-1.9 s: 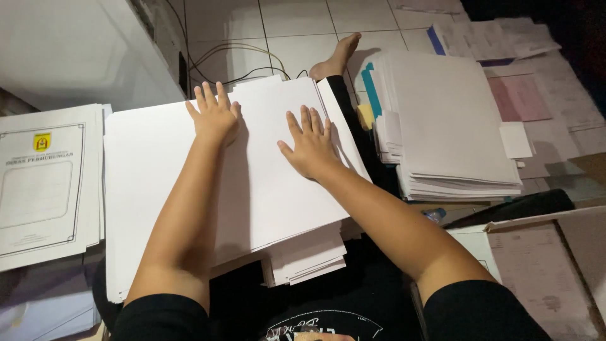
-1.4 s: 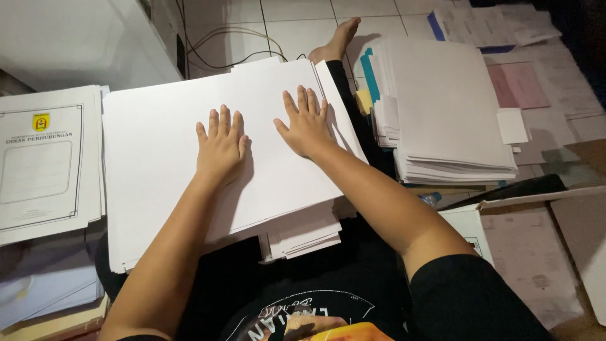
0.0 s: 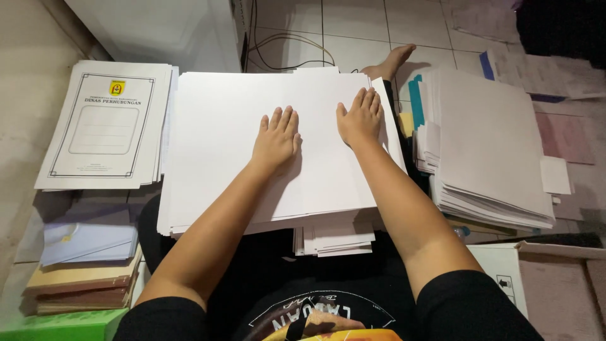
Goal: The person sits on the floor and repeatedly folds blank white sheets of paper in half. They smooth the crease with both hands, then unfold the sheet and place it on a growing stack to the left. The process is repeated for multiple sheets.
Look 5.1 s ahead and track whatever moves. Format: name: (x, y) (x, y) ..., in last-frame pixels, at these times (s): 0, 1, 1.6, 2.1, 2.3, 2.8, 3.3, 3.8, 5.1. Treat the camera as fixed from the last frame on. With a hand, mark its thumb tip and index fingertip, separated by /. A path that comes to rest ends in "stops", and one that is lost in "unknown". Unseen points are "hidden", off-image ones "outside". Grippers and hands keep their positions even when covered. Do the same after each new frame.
left hand: (296, 133)/(295, 113) (287, 132)/(286, 113) (286, 128)/(284, 110) (290, 110)/(282, 93) (289, 110)/(282, 92) (289, 110)/(281, 92) (282, 112)/(280, 91) (277, 105)/(272, 82) (299, 121)/(302, 103)
right hand: (341, 103)/(364, 92) (330, 120)/(350, 103) (351, 101)/(360, 87) (336, 103)/(341, 78) (317, 110)/(316, 84) (323, 106)/(330, 79) (348, 92)/(353, 73) (302, 108)/(300, 84) (370, 92)/(344, 86)

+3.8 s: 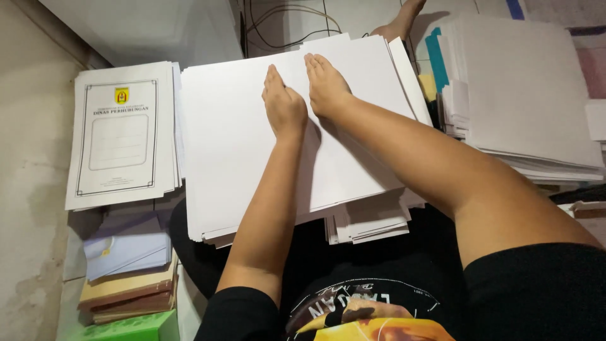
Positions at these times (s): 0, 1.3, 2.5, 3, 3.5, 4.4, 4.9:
white printed folder with yellow emblem: (121, 135) (121, 135) (121, 135) (121, 135) (121, 135) (105, 139) (97, 140)
left hand: (281, 94)/(272, 69) (307, 108)/(308, 87) (306, 110)/(301, 89) (305, 114)/(295, 94) (305, 124)/(295, 101) (164, 187)/(146, 162) (93, 179)/(96, 168)
right hand: (309, 92)/(303, 65) (383, 64)/(352, 61) (340, 97)/(358, 74) (341, 93)/(359, 72) (338, 93)/(357, 71) (251, 156)/(257, 123) (254, 151)/(260, 122)

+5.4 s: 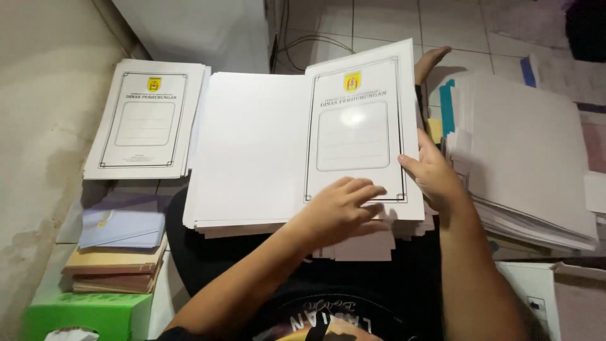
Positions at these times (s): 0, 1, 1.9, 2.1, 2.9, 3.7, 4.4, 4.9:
white printed folder with yellow emblem: (358, 133) (362, 142) (330, 122) (305, 145) (307, 153) stops
left hand: (381, 211)/(381, 197) (322, 166)/(313, 132) (314, 156)/(310, 132) (257, 129)/(260, 110) (302, 126)/(298, 110) (289, 131)/(291, 107) (297, 128)/(294, 111) (312, 133)/(316, 116)
right hand: (394, 157)/(395, 124) (407, 162)/(423, 140) (312, 174)/(312, 142) (303, 170)/(309, 147) (305, 178)/(308, 153) (303, 97)/(309, 79) (377, 118)/(394, 103) (357, 114)/(374, 96)

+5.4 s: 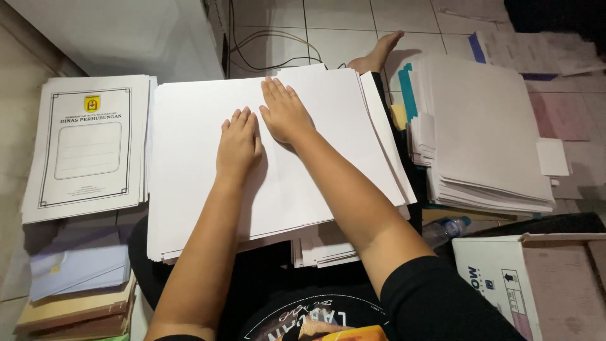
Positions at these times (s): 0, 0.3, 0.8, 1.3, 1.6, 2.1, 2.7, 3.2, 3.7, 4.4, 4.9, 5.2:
left hand: (254, 135)/(254, 114) (253, 136)/(254, 115) (252, 137)/(253, 116) (251, 137)/(253, 116) (251, 137)/(253, 117) (264, 139)/(268, 123) (262, 137)/(265, 121) (262, 137)/(263, 119) (252, 137)/(249, 113) (253, 134)/(248, 114) (270, 142)/(264, 120) (289, 146)/(285, 124)
right hand: (261, 107)/(262, 85) (292, 101)/(300, 81) (327, 105)/(337, 86) (327, 105)/(337, 85) (327, 104)/(337, 86) (322, 105)/(335, 82) (319, 106)/(332, 82) (317, 107)/(329, 84) (263, 129)/(263, 102) (288, 100)/(295, 80) (339, 118)/(356, 100) (337, 119)/(357, 99)

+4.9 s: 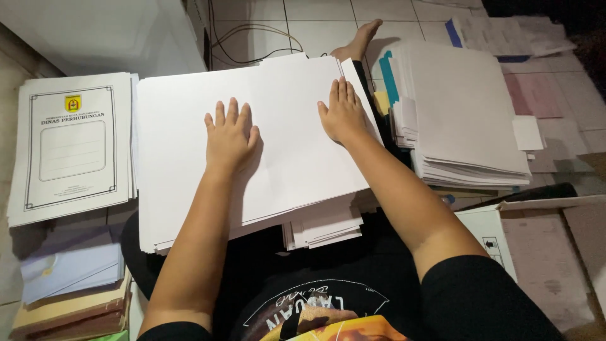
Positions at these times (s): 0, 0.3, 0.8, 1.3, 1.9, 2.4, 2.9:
left hand: (254, 130)/(246, 109) (273, 133)/(268, 112) (260, 89)/(247, 73) (259, 120)/(248, 102) (258, 120)/(255, 102) (238, 120)/(231, 103) (235, 124)/(233, 106)
right hand: (320, 103)/(336, 85) (318, 103)/(336, 84) (320, 102)/(338, 83) (320, 102)/(338, 83) (309, 102)/(325, 82) (245, 98)/(240, 78) (295, 102)/(299, 82)

